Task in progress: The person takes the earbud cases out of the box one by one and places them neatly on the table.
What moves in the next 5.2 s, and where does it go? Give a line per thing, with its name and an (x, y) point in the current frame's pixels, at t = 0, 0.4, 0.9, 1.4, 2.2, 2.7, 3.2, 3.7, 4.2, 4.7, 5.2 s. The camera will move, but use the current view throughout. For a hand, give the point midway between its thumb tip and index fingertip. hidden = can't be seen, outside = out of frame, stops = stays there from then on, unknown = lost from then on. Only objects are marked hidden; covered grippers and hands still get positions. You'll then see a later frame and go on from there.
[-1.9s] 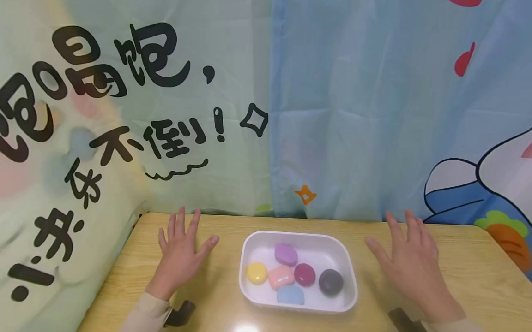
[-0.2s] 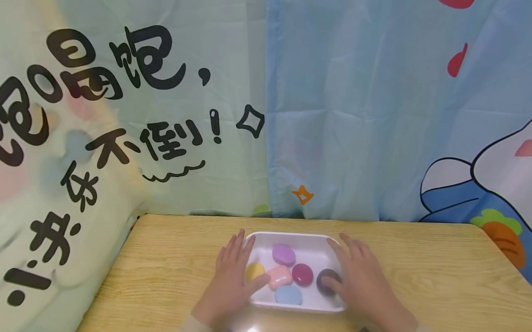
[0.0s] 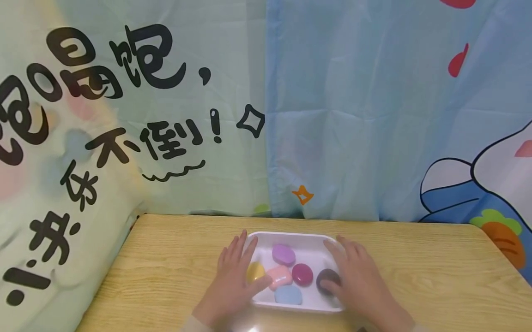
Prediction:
dark gray oval earbud case: (328, 281) (328, 281) (325, 283) (324, 283) (321, 274) (324, 263) (332, 256) (343, 249) (359, 246) (364, 248) (364, 251)
right hand: (336, 253) (334, 264) (335, 275) (339, 276) (331, 267) (334, 258) (341, 250) (351, 244) (365, 240) (371, 241) (371, 243)

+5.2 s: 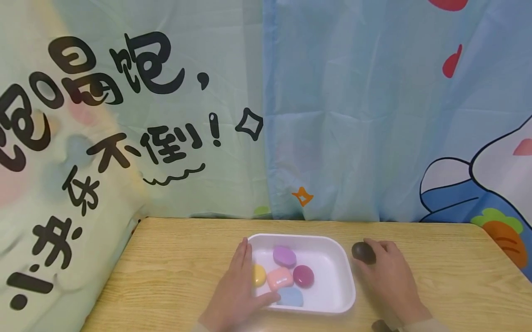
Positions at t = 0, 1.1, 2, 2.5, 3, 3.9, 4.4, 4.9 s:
dark gray oval earbud case: (364, 252) (365, 258) stops
right hand: (371, 244) (371, 250) (371, 252) (370, 251) (376, 248) (341, 251) (325, 256) (321, 262)

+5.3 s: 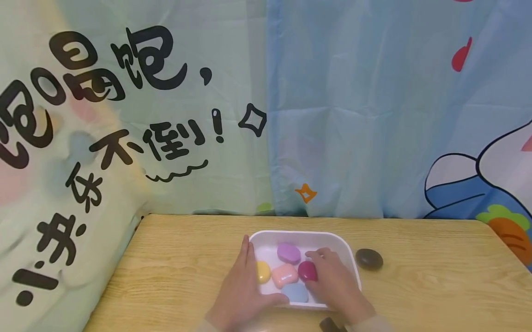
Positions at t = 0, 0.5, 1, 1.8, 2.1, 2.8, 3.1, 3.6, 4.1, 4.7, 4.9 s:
magenta round earbud case: (308, 271) (307, 271) (308, 268) (320, 260) (329, 258) (353, 258) (364, 257) (382, 256) (390, 258) stops
right hand: (320, 261) (318, 263) (318, 258) (330, 251) (338, 252) (359, 253) (370, 250) (388, 252) (393, 251) (399, 251) (399, 251)

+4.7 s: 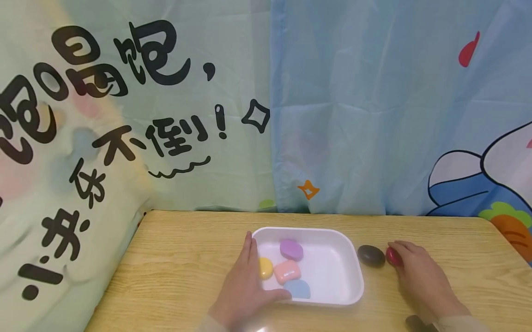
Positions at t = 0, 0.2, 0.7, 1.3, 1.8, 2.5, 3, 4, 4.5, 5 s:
right hand: (401, 248) (401, 248) (399, 249) (395, 248) (384, 245) (349, 256) (327, 262) (313, 274) (310, 280) (306, 277)

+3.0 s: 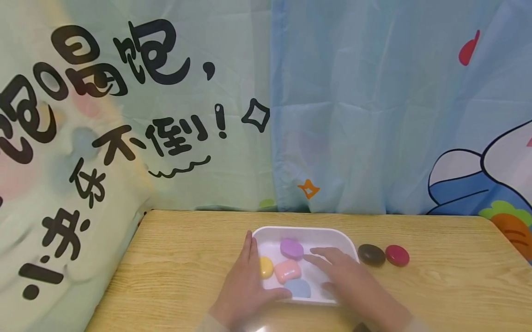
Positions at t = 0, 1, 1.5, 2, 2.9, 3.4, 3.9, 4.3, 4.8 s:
light blue oval earbud case: (298, 289) (298, 289) (298, 289) (299, 287) (303, 275) (311, 268) (329, 266) (343, 268) (364, 264)
right hand: (327, 262) (314, 273) (310, 279) (307, 276) (316, 265) (323, 260) (339, 261) (352, 262) (373, 257)

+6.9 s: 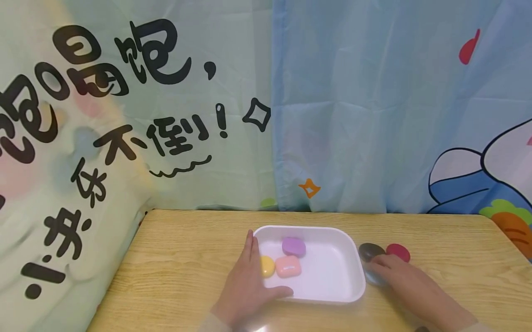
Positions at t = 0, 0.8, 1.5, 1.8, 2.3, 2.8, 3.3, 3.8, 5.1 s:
purple earbud case: (293, 246) (293, 246) (293, 246) (293, 246) (293, 246) (293, 246) (293, 246) (290, 245) (304, 255)
right hand: (382, 269) (384, 257) (365, 256) (351, 256) (336, 252) (325, 248) (312, 248) (305, 246) (314, 244)

